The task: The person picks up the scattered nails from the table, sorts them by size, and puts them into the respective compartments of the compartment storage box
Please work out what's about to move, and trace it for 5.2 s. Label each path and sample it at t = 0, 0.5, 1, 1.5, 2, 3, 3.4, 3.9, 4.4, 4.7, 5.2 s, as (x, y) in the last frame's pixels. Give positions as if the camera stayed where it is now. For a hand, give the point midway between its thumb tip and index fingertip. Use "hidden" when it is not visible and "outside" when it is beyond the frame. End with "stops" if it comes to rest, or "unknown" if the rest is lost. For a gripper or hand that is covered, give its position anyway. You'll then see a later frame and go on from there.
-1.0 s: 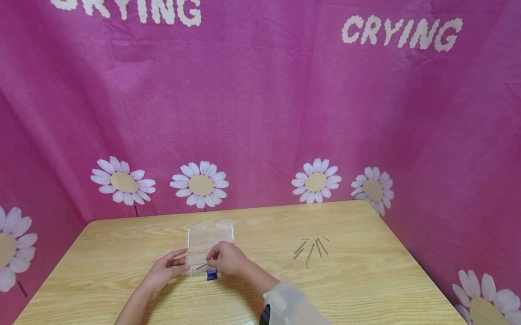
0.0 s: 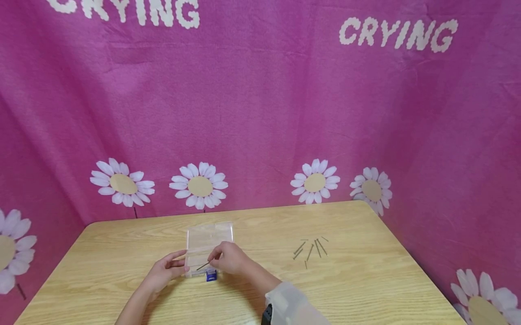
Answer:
right hand: (216, 259) (216, 259) (216, 258) (227, 251) (243, 247) (282, 243) (298, 243) (305, 246) (304, 248) stops

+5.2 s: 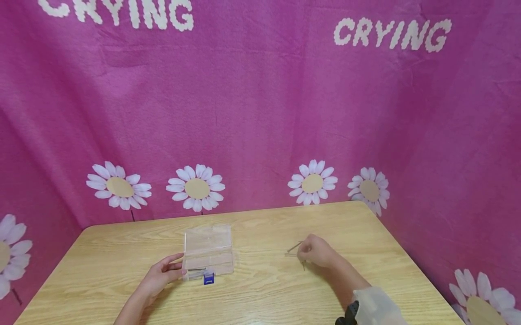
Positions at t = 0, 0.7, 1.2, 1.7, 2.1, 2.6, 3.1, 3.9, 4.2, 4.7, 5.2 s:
long metal nail: (292, 255) (282, 250) (268, 250) (250, 252) (236, 254) (216, 258) (202, 261) (194, 267) stops
right hand: (301, 253) (291, 247) (278, 247) (262, 250) (248, 251) (229, 255) (217, 258) (208, 262) (208, 262) (211, 261) (221, 250)

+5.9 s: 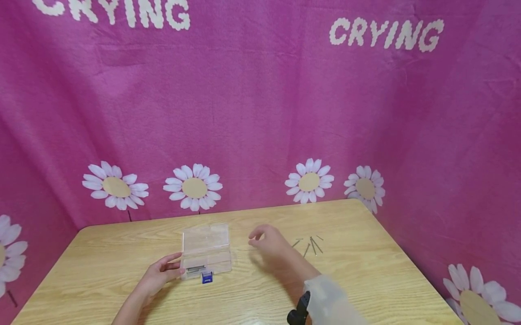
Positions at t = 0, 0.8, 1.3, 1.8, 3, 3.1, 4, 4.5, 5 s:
long metal nail: (317, 246) (317, 246) (317, 246) (316, 243) (304, 240) (301, 239) (281, 245) (268, 249) (252, 251)
right hand: (254, 237) (302, 230) (318, 237) (320, 242) (309, 238) (307, 238) (290, 242) (276, 245) (262, 249)

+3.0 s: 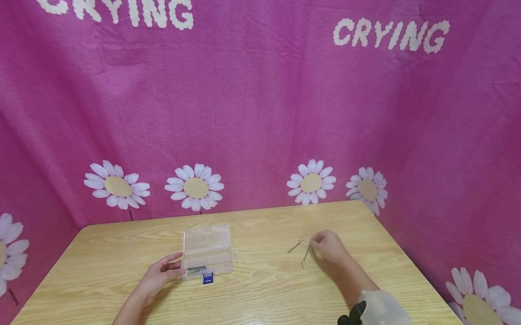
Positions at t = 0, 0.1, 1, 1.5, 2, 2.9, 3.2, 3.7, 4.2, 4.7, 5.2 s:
long metal nail: (305, 241) (303, 241) (283, 246) (270, 250) (254, 252) (225, 258) (218, 261) (214, 264) (213, 265) (221, 267) (221, 267)
right hand: (311, 239) (309, 239) (291, 243) (278, 246) (263, 250) (237, 254) (231, 257) (227, 259) (225, 259) (236, 249) (267, 241)

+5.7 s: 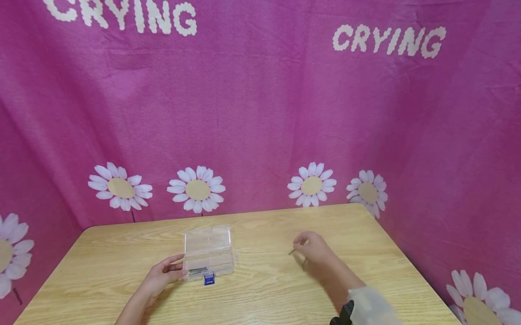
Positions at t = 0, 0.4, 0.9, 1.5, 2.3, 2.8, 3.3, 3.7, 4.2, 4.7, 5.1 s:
long metal nail: (313, 251) (313, 250) (312, 249) (313, 249) (301, 243) (282, 247) (269, 250) (258, 253) (245, 257) (232, 261) (225, 263)
right hand: (296, 241) (311, 243) (315, 250) (319, 248) (306, 242) (291, 244) (277, 247) (267, 249) (254, 253) (243, 255) (236, 257)

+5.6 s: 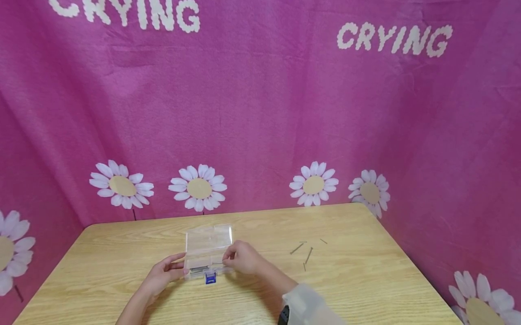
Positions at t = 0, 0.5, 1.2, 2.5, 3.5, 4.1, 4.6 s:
right hand: (228, 259) (226, 259) (232, 255) (291, 241) (313, 244) (313, 247) (314, 251)

